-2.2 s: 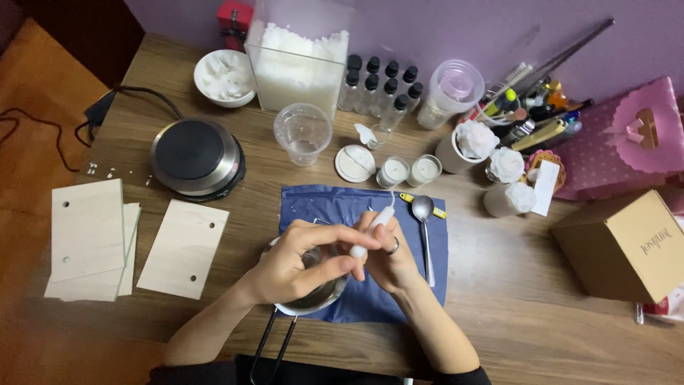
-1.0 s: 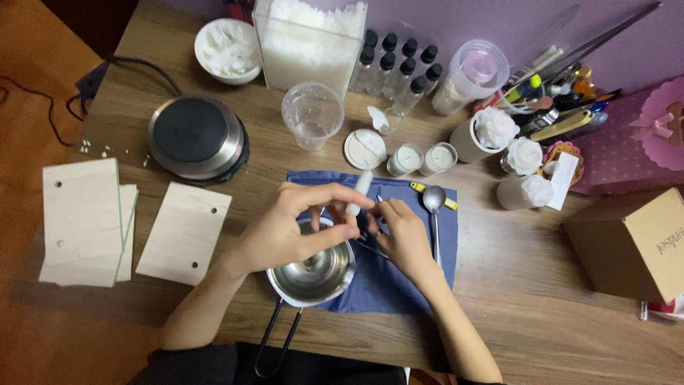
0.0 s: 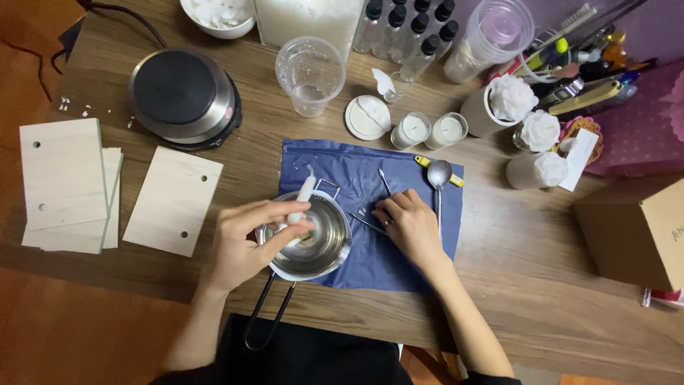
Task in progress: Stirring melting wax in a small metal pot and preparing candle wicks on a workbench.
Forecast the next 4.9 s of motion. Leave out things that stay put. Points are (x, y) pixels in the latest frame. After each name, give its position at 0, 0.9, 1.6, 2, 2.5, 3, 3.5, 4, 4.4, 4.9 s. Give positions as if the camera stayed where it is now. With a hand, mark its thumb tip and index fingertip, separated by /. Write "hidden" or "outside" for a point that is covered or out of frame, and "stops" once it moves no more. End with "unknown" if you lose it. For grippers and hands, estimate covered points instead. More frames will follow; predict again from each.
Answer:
white taper candle: (302, 199) (300, 207) (306, 210) (306, 205) (306, 201) (294, 194) (293, 205) (275, 204) (273, 195) (273, 192)
left hand: (307, 226)/(312, 206) (308, 248)/(303, 222) (307, 252)/(306, 228) (304, 249)/(302, 223) (309, 251)/(302, 223) (306, 245)/(294, 211) (309, 253)/(296, 222) (301, 262)/(281, 233) (307, 257)/(284, 227) (308, 250)/(289, 227)
right hand: (375, 212)/(381, 213) (357, 211)/(364, 202) (368, 215)/(369, 207) (345, 241)/(346, 228) (374, 213)/(377, 209) (370, 207)/(371, 210) (309, 267)/(306, 256) (303, 287)/(302, 274) (300, 276)/(302, 271) (307, 263)/(311, 257)

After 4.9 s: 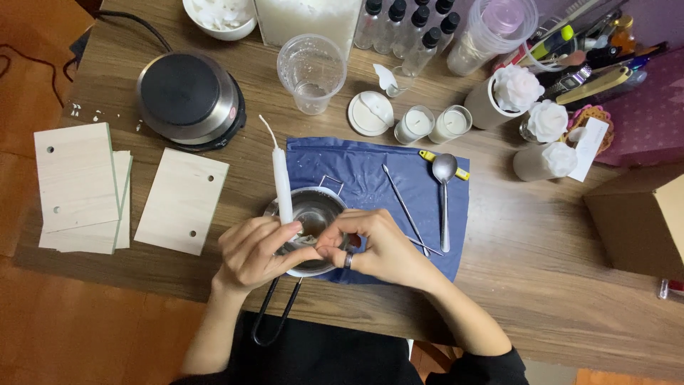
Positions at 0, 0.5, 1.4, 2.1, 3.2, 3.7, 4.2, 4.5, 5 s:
white taper candle: (282, 188) (280, 185) (333, 221) (332, 224) (351, 218) (343, 225) (344, 218) (359, 202) (393, 162)
left hand: (318, 245)/(299, 222) (319, 243)/(300, 220) (303, 269)/(322, 241) (318, 262)/(321, 252) (325, 249)/(323, 243) (334, 262)/(330, 263) (331, 251)/(321, 254) (334, 232)/(327, 218) (309, 215)/(308, 193)
right hand: (317, 257)/(321, 251) (324, 242)/(328, 240) (331, 208)/(321, 207) (326, 213)/(321, 218) (352, 204)/(339, 213) (343, 207)/(330, 221) (340, 208)/(330, 213) (355, 199)/(350, 192) (390, 167)/(387, 160)

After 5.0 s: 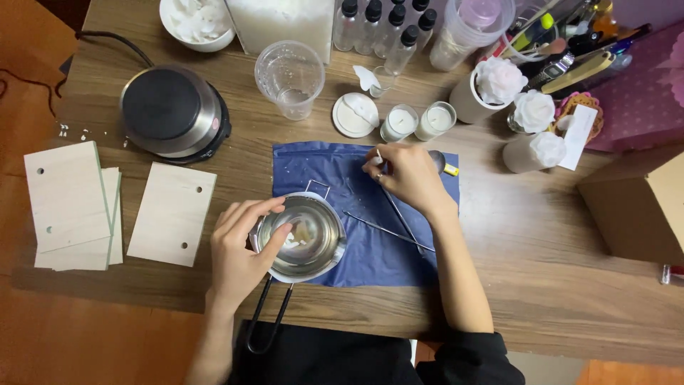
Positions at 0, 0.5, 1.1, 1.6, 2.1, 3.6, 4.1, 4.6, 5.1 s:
white taper candle: (376, 161) (366, 163) (348, 196) (326, 214) (325, 215) hidden hidden (308, 227) (309, 225)
left hand: (289, 220)/(287, 199) (294, 221)/(294, 201) (328, 242)/(326, 211) (309, 228)/(307, 215) (304, 231)/(303, 214) (239, 217)/(244, 214) (272, 228)/(278, 224) (280, 237)/(286, 228) (295, 264)/(294, 245)
right hand: (373, 167)/(370, 160) (360, 176)/(360, 160) (337, 194)/(336, 195) (312, 224)/(305, 210) (326, 212)/(316, 212) (308, 243)/(313, 247) (309, 240)/(313, 248) (307, 235)/(306, 225) (309, 221)/(305, 215)

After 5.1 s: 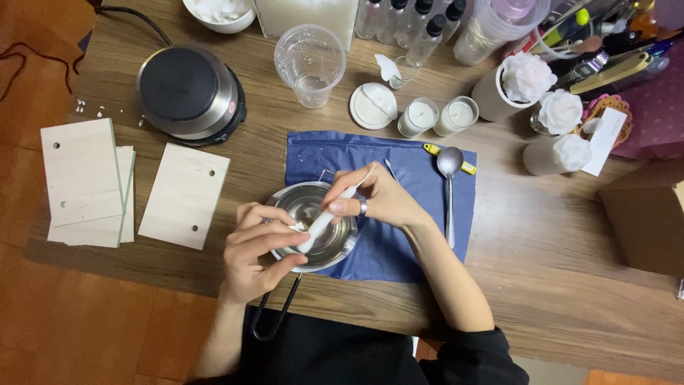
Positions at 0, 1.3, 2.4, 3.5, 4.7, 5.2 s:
white taper candle: (325, 218) hidden (403, 180) (361, 180) (312, 168) (289, 164)
small steel pot with black handle: (311, 226) (311, 226) (146, 84) (153, 70) stops
left hand: (309, 256)/(309, 237) (249, 219)/(256, 230) (189, 175)/(212, 163) (350, 227)/(350, 182) (314, 169)/(319, 164) (307, 162)/(303, 169)
right hand: (326, 213)/(321, 207) (310, 233)/(314, 224) (403, 184)/(413, 166) (344, 183)/(368, 181) (314, 175)/(320, 139) (410, 205)/(415, 207)

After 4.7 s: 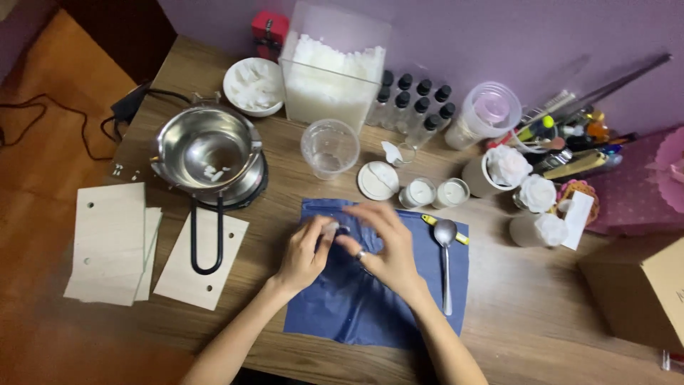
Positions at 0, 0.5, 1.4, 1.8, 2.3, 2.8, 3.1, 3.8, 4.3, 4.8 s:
white taper candle: (329, 229) (310, 225) (210, 242) (219, 238) (217, 240) (216, 243) (219, 245) (222, 247) (216, 244) (219, 241)
thin metal stirring tool: (409, 294) (409, 294) (394, 272) (403, 259) (350, 205) (432, 271) (432, 250) stops
thin metal stirring tool: (417, 280) (417, 280) (417, 280) (417, 280) (417, 280) (417, 280) (417, 280) (391, 272) (342, 225) (202, 88)
left hand: (331, 230)/(336, 226) (326, 225)/(322, 230) (177, 219)/(227, 204) (191, 209)/(245, 212) (191, 217)/(241, 213) (190, 219)/(237, 220) (190, 219)/(240, 214) (196, 224)/(244, 217) (197, 225)/(240, 222) (187, 221)/(244, 216)
right hand: (337, 239)/(344, 209) (415, 266)/(419, 268) (402, 282)/(408, 282) (401, 273)/(387, 250) (341, 203)/(351, 201) (421, 272)/(436, 282) (425, 272)/(440, 272) (399, 278)/(401, 255) (363, 269)/(354, 258) (209, 122)/(214, 130)

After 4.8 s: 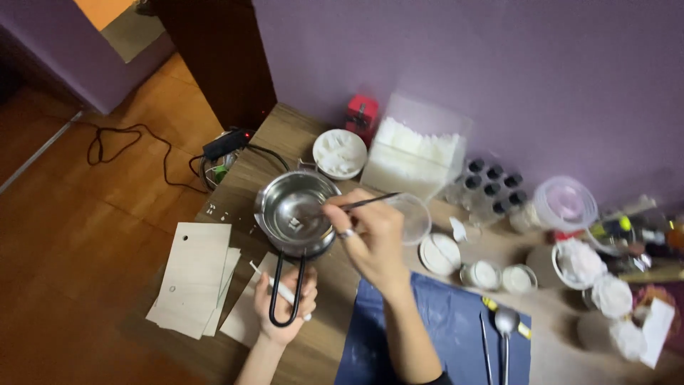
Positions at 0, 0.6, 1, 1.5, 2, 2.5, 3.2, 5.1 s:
small steel pot with black handle: (299, 210) (299, 209) (298, 209) (298, 210) (299, 209) (297, 209) (297, 210) (270, 214)
thin metal stirring tool: (358, 203) (318, 199) (317, 194) (316, 192) (316, 190) (313, 190) (311, 192) hidden
left hand: (265, 272)/(312, 274) (273, 276)/(322, 275) (273, 284)/(321, 279) (274, 287)/(315, 280) (273, 286)/(313, 281) (273, 286)/(314, 281) (274, 285)/(315, 280) (281, 288)/(287, 295)
right hand: (327, 207)/(326, 210) (301, 201)/(307, 202) (301, 195)/(309, 195) (302, 190)/(308, 196) (303, 189)/(310, 193) (301, 188)/(310, 193) (298, 190)/(309, 198) (304, 193)/(309, 192)

